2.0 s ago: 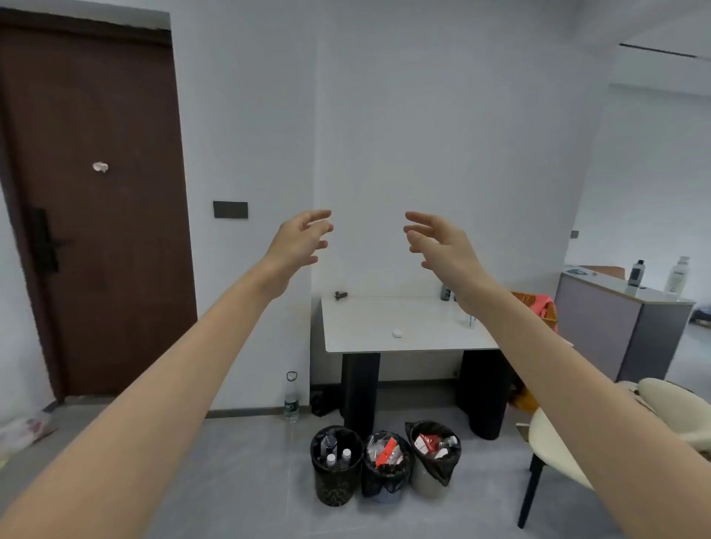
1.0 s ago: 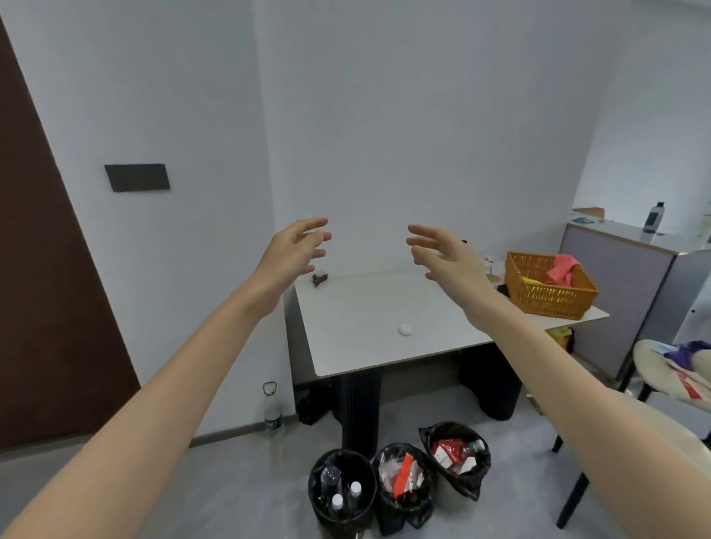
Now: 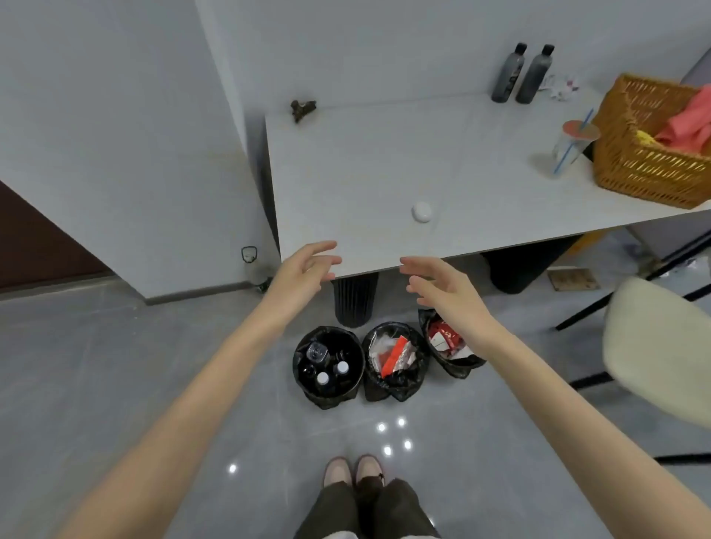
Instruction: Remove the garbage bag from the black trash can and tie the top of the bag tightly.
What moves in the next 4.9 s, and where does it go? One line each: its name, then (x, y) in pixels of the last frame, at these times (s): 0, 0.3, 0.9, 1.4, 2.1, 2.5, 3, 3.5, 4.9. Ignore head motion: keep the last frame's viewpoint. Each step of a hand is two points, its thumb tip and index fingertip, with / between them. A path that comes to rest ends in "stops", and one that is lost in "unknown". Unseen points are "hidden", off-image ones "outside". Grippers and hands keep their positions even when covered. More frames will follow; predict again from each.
black trash can with gold rim: (329, 371) (329, 371) (329, 371) (329, 371) (329, 371) (329, 371) (329, 371) (327, 370) (386, 391)
black garbage bag of bottles: (328, 365) (328, 365) (328, 365) (328, 365) (328, 365) (328, 365) (328, 365) (328, 367) (382, 383)
left hand: (328, 256)/(339, 240) (328, 294)/(337, 282) (377, 341)/(379, 333) (366, 374)/(363, 367) (365, 392)/(360, 380) (361, 422)/(354, 408) (360, 409)/(353, 391) (348, 404)/(355, 374) (387, 421)/(402, 398)
right hand: (412, 277)/(400, 258) (405, 310)/(394, 295) (434, 334)/(425, 329) (404, 363)/(396, 358) (397, 375)/(389, 369) (407, 396)/(399, 389) (406, 396)/(396, 385) (413, 388)/(398, 380) (431, 394)/(422, 383)

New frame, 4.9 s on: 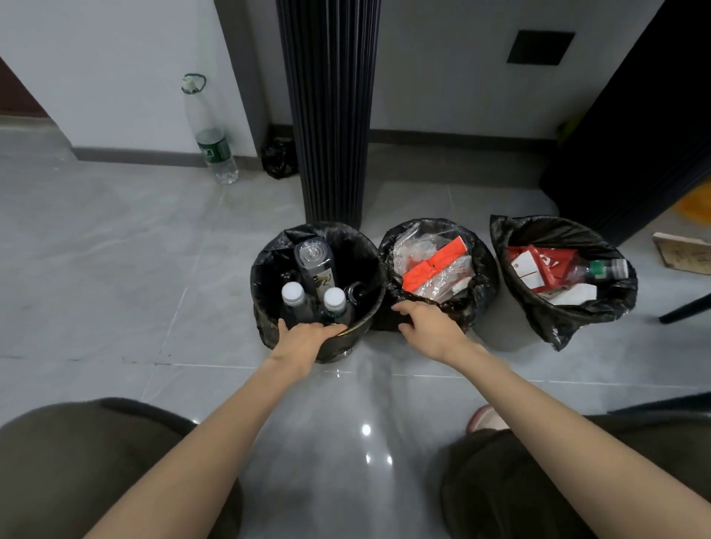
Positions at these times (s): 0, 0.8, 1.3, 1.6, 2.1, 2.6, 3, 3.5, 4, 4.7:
black trash can with gold rim: (320, 300) (316, 366) stops
black garbage bag of bottles: (318, 286) (326, 334) (325, 334) (323, 339) (323, 333) (333, 322) (331, 320) (325, 329) (322, 342) (320, 374)
left hand: (300, 347)/(346, 319) (272, 399)/(266, 393) (266, 389)/(268, 389) (252, 375)/(248, 383) (245, 324)/(242, 336) (260, 314)/(258, 326) (244, 293)/(245, 304) (249, 284)/(262, 305) (253, 301)/(266, 299) (295, 440)/(290, 378)
right hand: (403, 324)/(393, 304) (380, 385)/(372, 378) (378, 388)/(370, 385) (387, 380)/(381, 373) (406, 318)/(412, 323) (391, 294)/(405, 296) (392, 283)/(391, 286) (370, 284)/(376, 288) (352, 293)/(345, 285) (344, 435)/(360, 393)

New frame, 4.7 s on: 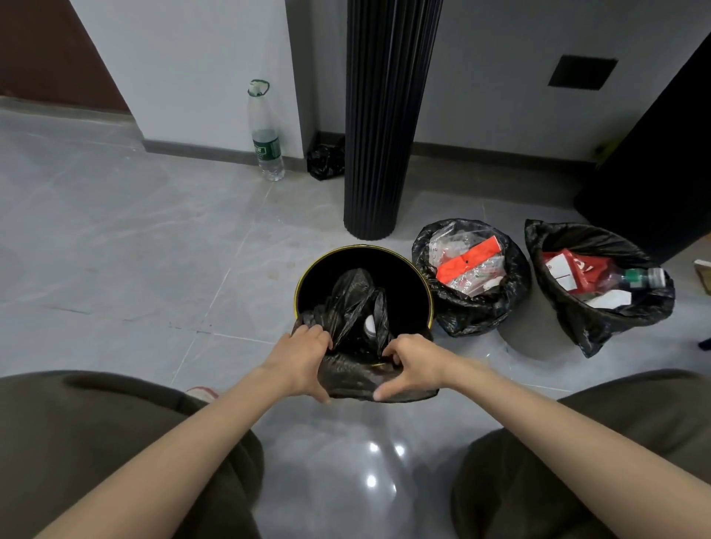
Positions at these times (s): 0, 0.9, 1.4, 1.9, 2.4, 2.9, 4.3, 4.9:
black trash can with gold rim: (363, 316) (363, 316) (363, 316) (363, 316) (363, 316) (357, 315) (348, 239) (346, 237)
black garbage bag of bottles: (358, 339) (347, 317) (351, 318) (357, 318) (356, 310) (356, 283) (397, 311) (392, 327)
left hand: (331, 396)/(329, 341) (337, 331)/(339, 327) (343, 321)/(341, 319) (335, 304)/(335, 307) (337, 345)/(339, 365) (323, 332)/(333, 338) (327, 257)/(331, 261) (330, 271)/(334, 261)
right hand: (377, 394)/(393, 362) (362, 320)/(358, 319) (348, 339)/(346, 316) (360, 326)/(360, 334) (388, 327)/(373, 310) (401, 248)/(397, 237) (431, 268)/(429, 266) (411, 291)/(408, 289)

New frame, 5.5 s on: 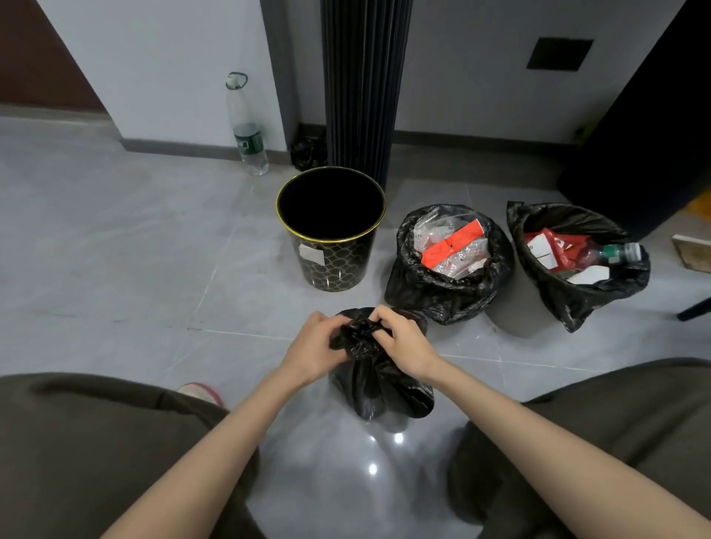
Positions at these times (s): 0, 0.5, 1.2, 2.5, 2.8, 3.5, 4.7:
black garbage bag of bottles: (380, 367) (376, 364) (378, 365) (389, 374) (395, 371) (401, 367) (406, 385)
left hand: (351, 350)/(359, 328) (313, 330)/(316, 322) (290, 327)/(281, 318) (297, 320)/(290, 317) (299, 317)/(299, 310) (272, 315)/(273, 307) (317, 334)/(336, 332)
right hand: (377, 331)/(372, 330) (409, 348)/(400, 324) (455, 326)/(460, 342) (333, 383)/(371, 300) (311, 367)/(335, 308) (330, 345)/(332, 339) (334, 352)/(339, 361)

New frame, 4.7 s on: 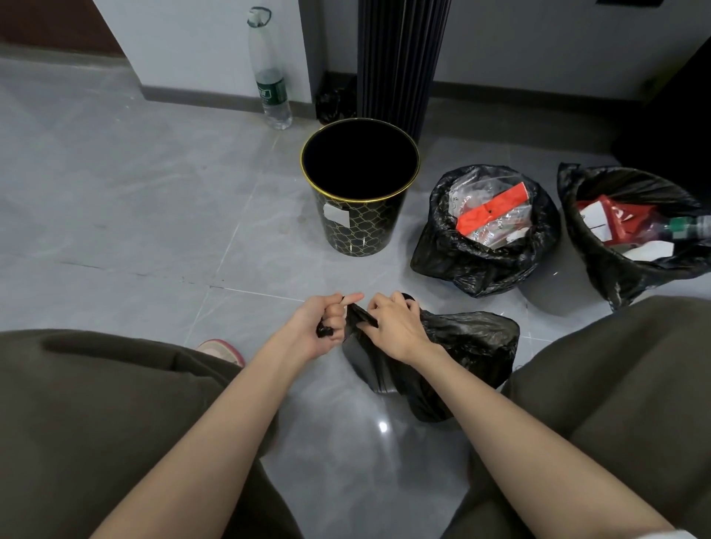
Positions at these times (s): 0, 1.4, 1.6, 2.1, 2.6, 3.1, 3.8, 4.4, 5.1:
black garbage bag of bottles: (433, 358) (425, 353) (426, 354) (406, 352) (413, 354) (404, 354) stops
left hand: (341, 299)/(362, 298) (342, 283)/(358, 290) (329, 284)/(342, 294) (351, 271)/(370, 278) (437, 335)/(419, 276) (465, 358)/(442, 297) (435, 328)/(423, 321) (422, 321)/(413, 329) (429, 333)/(423, 325)
right hand: (358, 319)/(363, 328) (363, 328)/(368, 327) (360, 334)/(367, 329) (417, 351)/(431, 288) (467, 302)/(473, 315) (445, 307)/(439, 318) (492, 308)/(481, 302) (452, 311)/(460, 323) (455, 306)/(455, 316)

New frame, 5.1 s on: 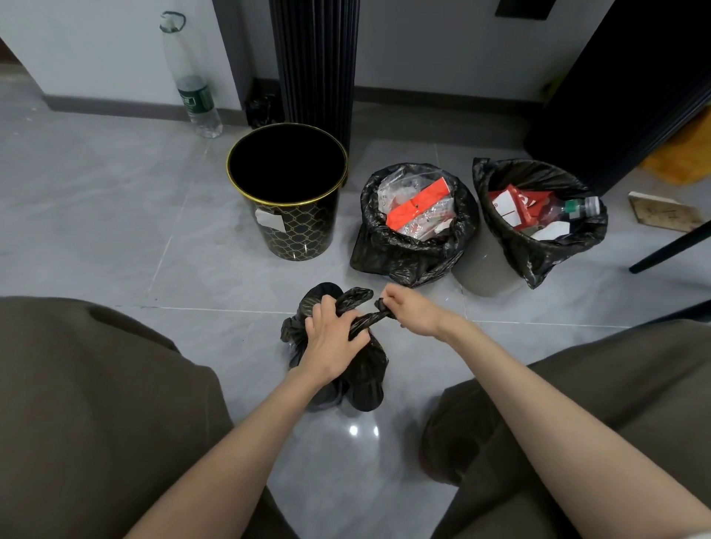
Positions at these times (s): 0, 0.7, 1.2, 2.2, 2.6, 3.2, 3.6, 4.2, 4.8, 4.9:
black garbage bag of bottles: (338, 349) (337, 351) (337, 349) (333, 348) (336, 349) (332, 349) (337, 348) (349, 351) stops
left hand: (365, 326)/(360, 319) (368, 323)/(362, 318) (359, 318)/(364, 320) (355, 315)/(354, 314) (360, 321)/(355, 310) (351, 318)/(346, 313) (347, 311)/(356, 310) (312, 303)/(284, 277) (306, 302)/(270, 309) (318, 301)/(304, 313)
right hand: (386, 297)/(387, 307) (370, 305)/(374, 313) (400, 291)/(398, 287) (368, 306)/(364, 322) (372, 305)/(378, 324) (379, 321)/(379, 331) (383, 278)/(385, 292) (364, 305)/(366, 295) (381, 297)/(373, 302) (382, 297)/(373, 304)

